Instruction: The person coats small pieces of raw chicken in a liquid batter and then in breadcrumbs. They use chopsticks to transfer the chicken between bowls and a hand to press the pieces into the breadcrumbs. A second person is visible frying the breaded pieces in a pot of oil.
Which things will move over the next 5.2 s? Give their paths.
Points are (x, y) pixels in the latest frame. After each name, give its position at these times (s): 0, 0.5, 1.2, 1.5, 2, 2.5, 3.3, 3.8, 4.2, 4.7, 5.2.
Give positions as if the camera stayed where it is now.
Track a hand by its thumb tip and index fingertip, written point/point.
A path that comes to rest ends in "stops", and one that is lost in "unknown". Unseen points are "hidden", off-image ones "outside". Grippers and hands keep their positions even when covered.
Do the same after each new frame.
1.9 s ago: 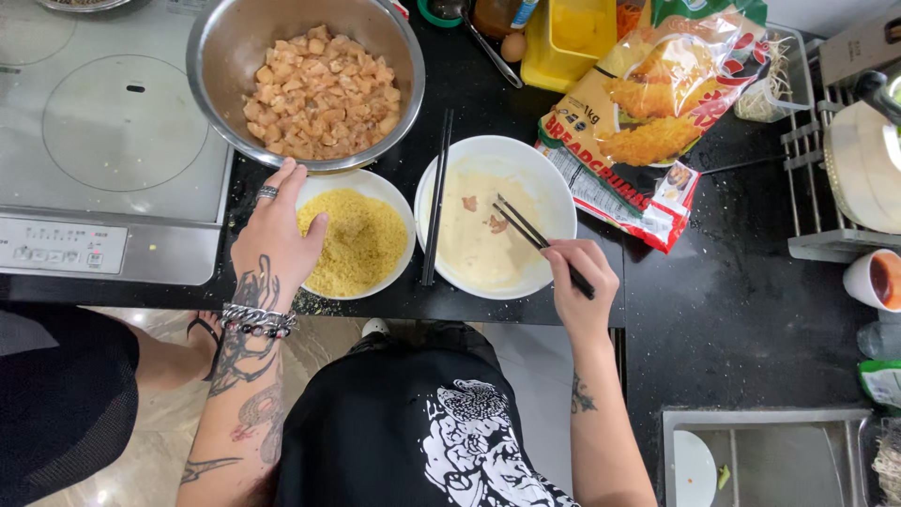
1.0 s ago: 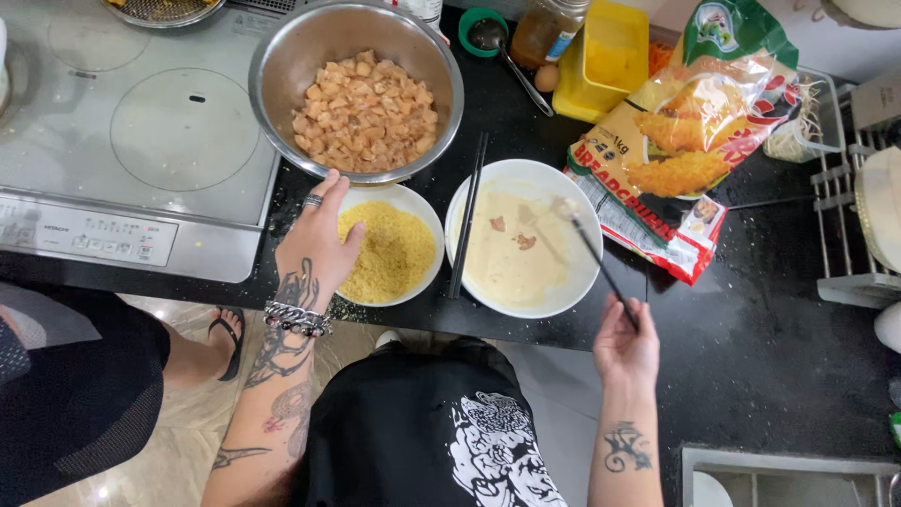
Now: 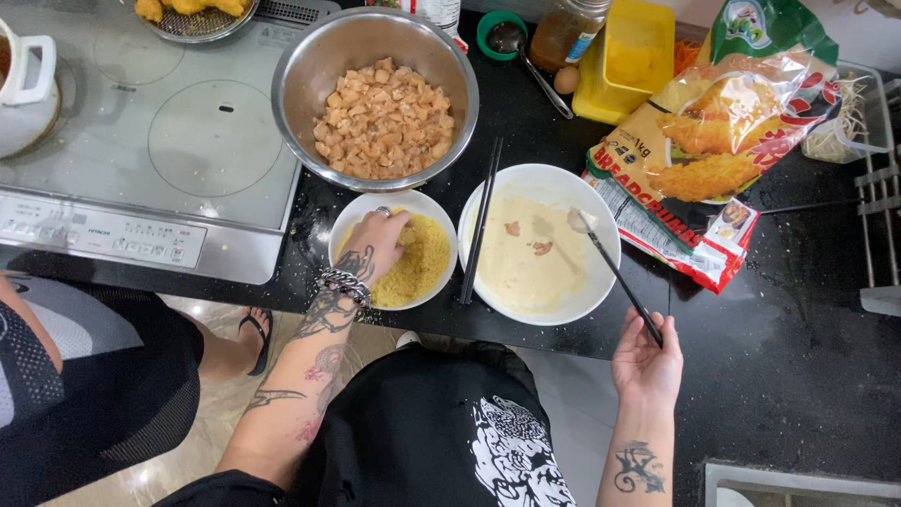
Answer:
pair of black chopsticks: (624, 286) (624, 286) (628, 293) (612, 303) (625, 300) (608, 306) (631, 294) (609, 298) (576, 267) (477, 255) (534, 236)
small raw chicken piece: (579, 220) (579, 221) (584, 227) (567, 240) (582, 227) (560, 240) (585, 222) (567, 238) (483, 210) (414, 229) (406, 222)
left hand: (405, 249)/(410, 221) (389, 255)/(390, 217) (402, 235)/(414, 231) (386, 243)/(386, 218) (385, 296)/(385, 258) (391, 285)/(388, 245) (393, 274)/(393, 264) (381, 261)/(380, 252) (377, 256)/(376, 239) (377, 254)/(377, 238) (376, 254)/(361, 232)
right hand: (675, 315)/(655, 316) (674, 315)/(655, 316) (681, 328)/(661, 333) (665, 336)/(645, 338) (669, 333)/(652, 335) (672, 340)/(648, 338) (685, 334)/(661, 335) (678, 339)/(654, 339) (644, 272)/(619, 279) (496, 241)/(484, 250) (575, 222)/(554, 234)

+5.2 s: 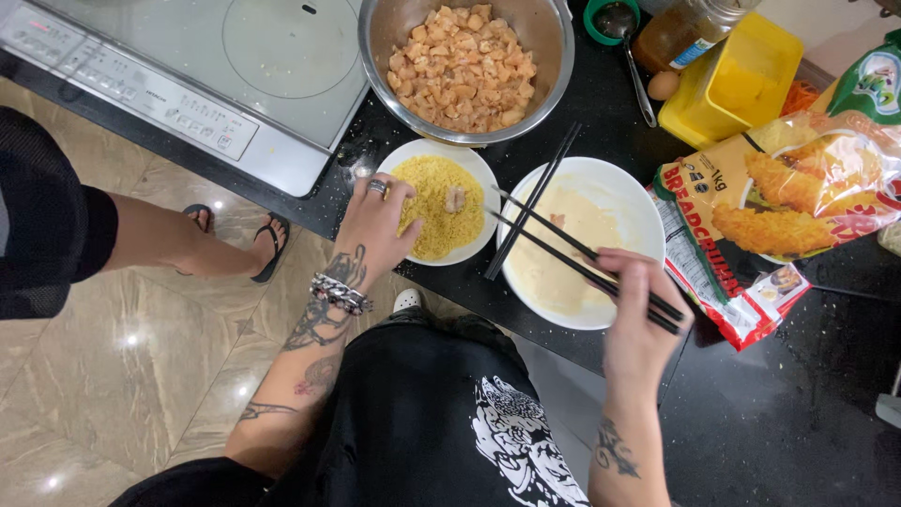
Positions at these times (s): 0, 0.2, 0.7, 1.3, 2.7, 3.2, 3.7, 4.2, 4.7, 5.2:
pair of black chopsticks: (587, 262) (651, 284) (695, 308) (696, 299) (691, 322) (689, 325) (680, 320) stops
small raw chicken piece: (453, 200) (453, 200) (453, 200) (453, 190) hidden hidden (436, 184) hidden hidden hidden
left hand: (418, 223)/(410, 197) (442, 250)/(430, 211) (434, 235)/(435, 200) (460, 199)/(459, 181) (466, 218)/(467, 186) (468, 223)/(479, 192) (443, 194)/(450, 168) (457, 222)/(461, 188) (456, 239)/(461, 215) (455, 210)/(462, 193)
right hand: (635, 263)/(608, 266) (723, 296)/(687, 290) (770, 328)/(733, 320) (773, 322)/(740, 316) (761, 347)/(730, 340) (759, 351)/(730, 344) (750, 343)/(722, 338) (744, 337)/(717, 329) (731, 336)/(703, 330) (740, 340)/(713, 330)

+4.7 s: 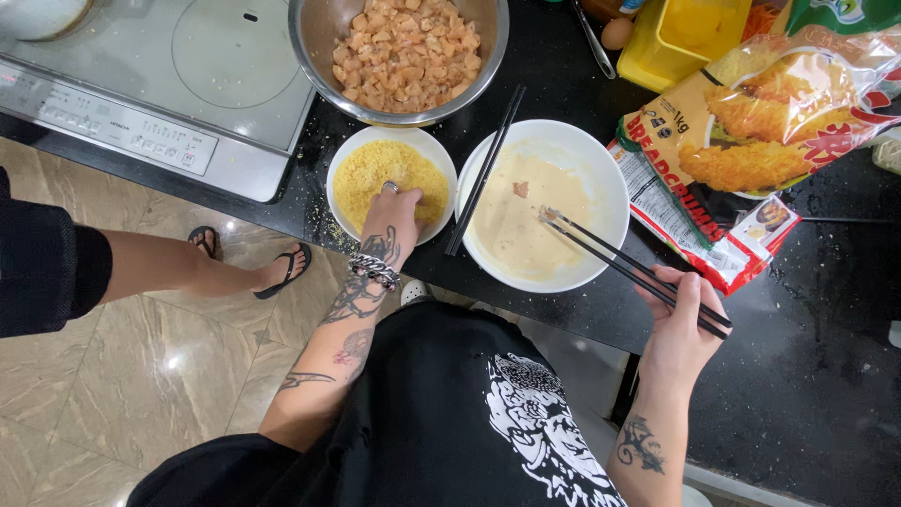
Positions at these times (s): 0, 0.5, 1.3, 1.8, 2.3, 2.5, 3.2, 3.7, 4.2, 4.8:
pair of black chopsticks: (639, 273) (644, 273) (636, 266) (628, 265) (634, 271) (632, 269) (641, 277) (586, 276) (616, 304) (553, 289)
small raw chicken piece: hidden hidden (390, 159) (401, 176) (411, 190) (386, 163) hidden hidden hidden hidden
small raw chicken piece: (548, 215) (548, 215) (548, 215) (548, 215) (548, 215) (548, 215) (548, 215) (546, 214) (532, 218) (526, 221)
left hand: (417, 221)/(419, 196) (409, 191)/(412, 173) (399, 170)/(396, 151) (428, 222)/(431, 188) (410, 196)/(418, 186) (394, 172)/(393, 158) (384, 191)/(378, 145) (418, 238)/(424, 202) (426, 260)/(446, 213) (422, 270)/(461, 231)
right hand: (694, 274)/(666, 272) (704, 277)/(677, 271) (696, 269)/(669, 265) (689, 266)/(661, 264) (692, 274)/(665, 272) (692, 272)/(664, 270) (688, 279)/(659, 279) (597, 283)/(592, 278) (663, 316)/(632, 312) (562, 295)/(556, 291)

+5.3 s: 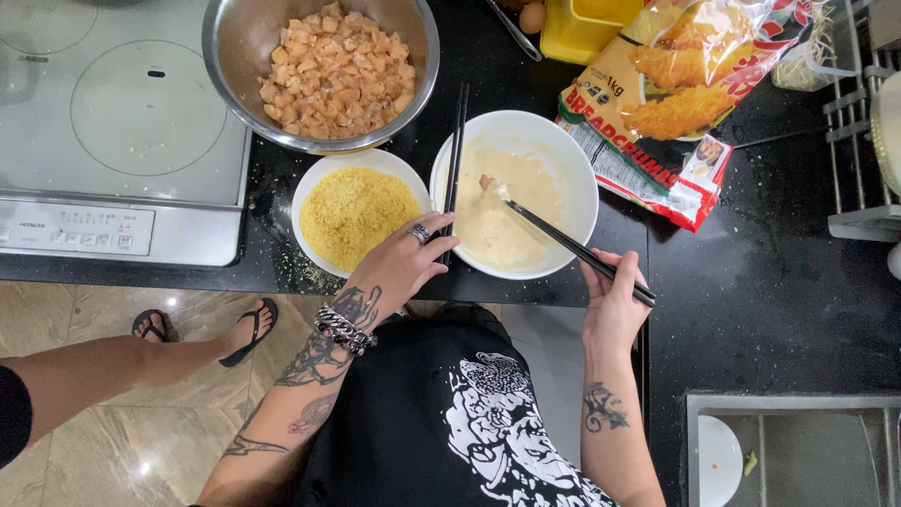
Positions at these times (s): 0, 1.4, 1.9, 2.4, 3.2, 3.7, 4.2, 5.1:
pair of black chopsticks: (579, 252) (595, 217) (588, 217) (617, 209) (589, 224) (591, 226) (600, 227) (474, 227)
small raw chicken piece: (497, 193) (555, 155) (539, 155) (573, 137) (547, 162) (548, 165) (556, 168) (383, 202)
left hand: (443, 272)/(453, 242) (362, 259)/(366, 245) (355, 270)/(348, 265) (352, 268)/(345, 262) (321, 265)/(312, 258) (321, 265)/(311, 258) (309, 222)/(288, 184) (318, 229)/(302, 197)
right hand: (636, 255)/(606, 257) (653, 249)/(632, 251) (654, 248)/(631, 251) (675, 244)/(650, 244) (648, 251)/(625, 253) (650, 254)/(630, 257) (660, 257)/(638, 260) (515, 216)/(494, 227)

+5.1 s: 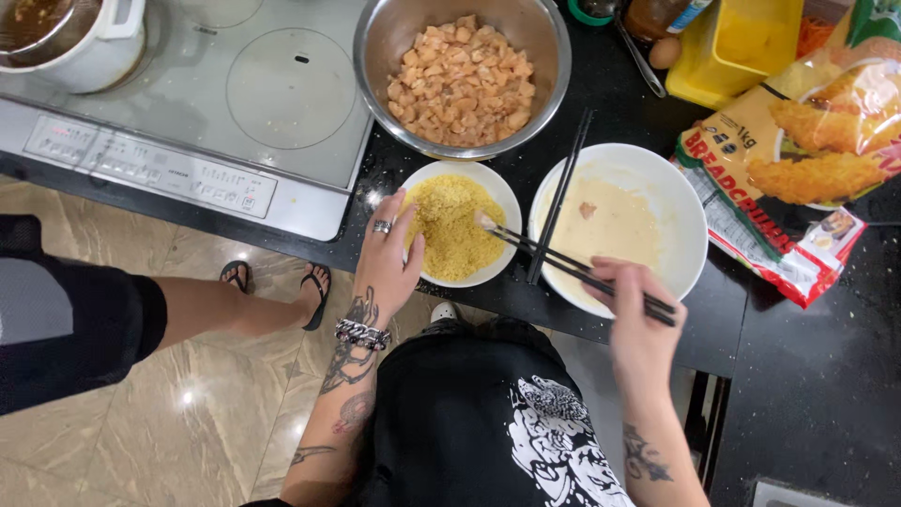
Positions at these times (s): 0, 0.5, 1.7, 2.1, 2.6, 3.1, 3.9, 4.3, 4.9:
pair of black chopsticks: (579, 270) (613, 272) (735, 252) (738, 248) (724, 256) (729, 259) (706, 245) (706, 238) (692, 235)
small raw chicken piece: (483, 221) (478, 229) hidden hidden (460, 228) hidden hidden hidden (469, 229)
left hand: (420, 237)/(412, 204) (464, 269)/(441, 237) (479, 238)/(465, 205) (486, 253)/(449, 227) (463, 237)/(456, 226) (487, 245)/(497, 206) (447, 233)/(446, 208) (480, 254)/(490, 228) (472, 236)/(475, 223)
right hand: (627, 270)/(600, 275) (664, 267)/(633, 271) (813, 270)/(779, 267) (819, 270)/(794, 271) (800, 277)/(762, 272) (801, 284)/(777, 282) (784, 280)/(763, 281) (783, 273)/(763, 276) (765, 267)/(746, 269)

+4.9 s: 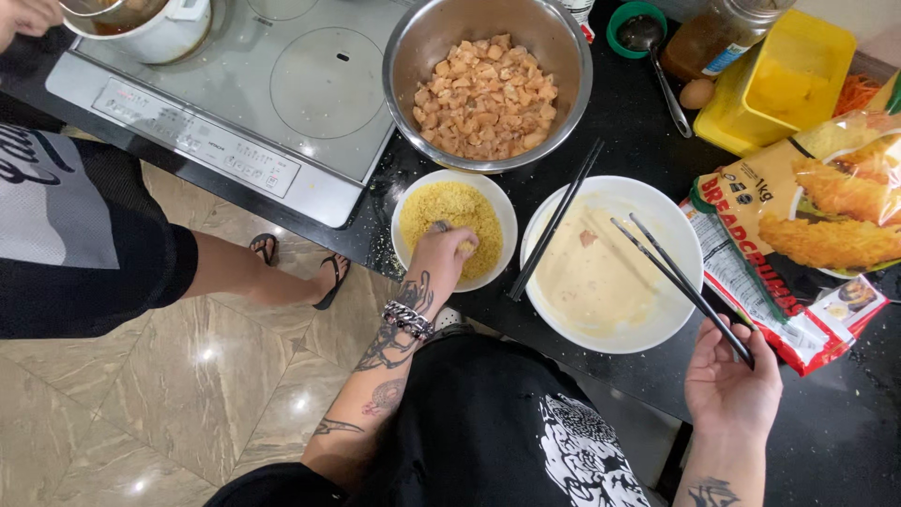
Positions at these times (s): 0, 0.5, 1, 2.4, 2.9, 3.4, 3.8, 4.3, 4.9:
pair of black chopsticks: (690, 289) (693, 291) (675, 292) (674, 290) (683, 290) (674, 293) (677, 295) (661, 331) (667, 319)
small raw chicken piece: (466, 246) hidden hidden hidden hidden (447, 248) hidden hidden hidden
left hand: (467, 254)/(472, 242) (462, 263)/(475, 226) (468, 252)/(482, 239) (482, 247)/(483, 248) (447, 262)/(430, 219) (451, 257)/(449, 235) (438, 235)/(427, 209) (470, 266)/(473, 254) (493, 278)/(498, 254)
right hand: (761, 334)/(739, 334) (761, 339)/(742, 337) (745, 336)/(725, 335) (743, 334)/(723, 333) (751, 336)/(731, 333) (742, 338)/(723, 337) (745, 340)/(725, 340) (687, 345)/(672, 340) (713, 325)/(683, 322)

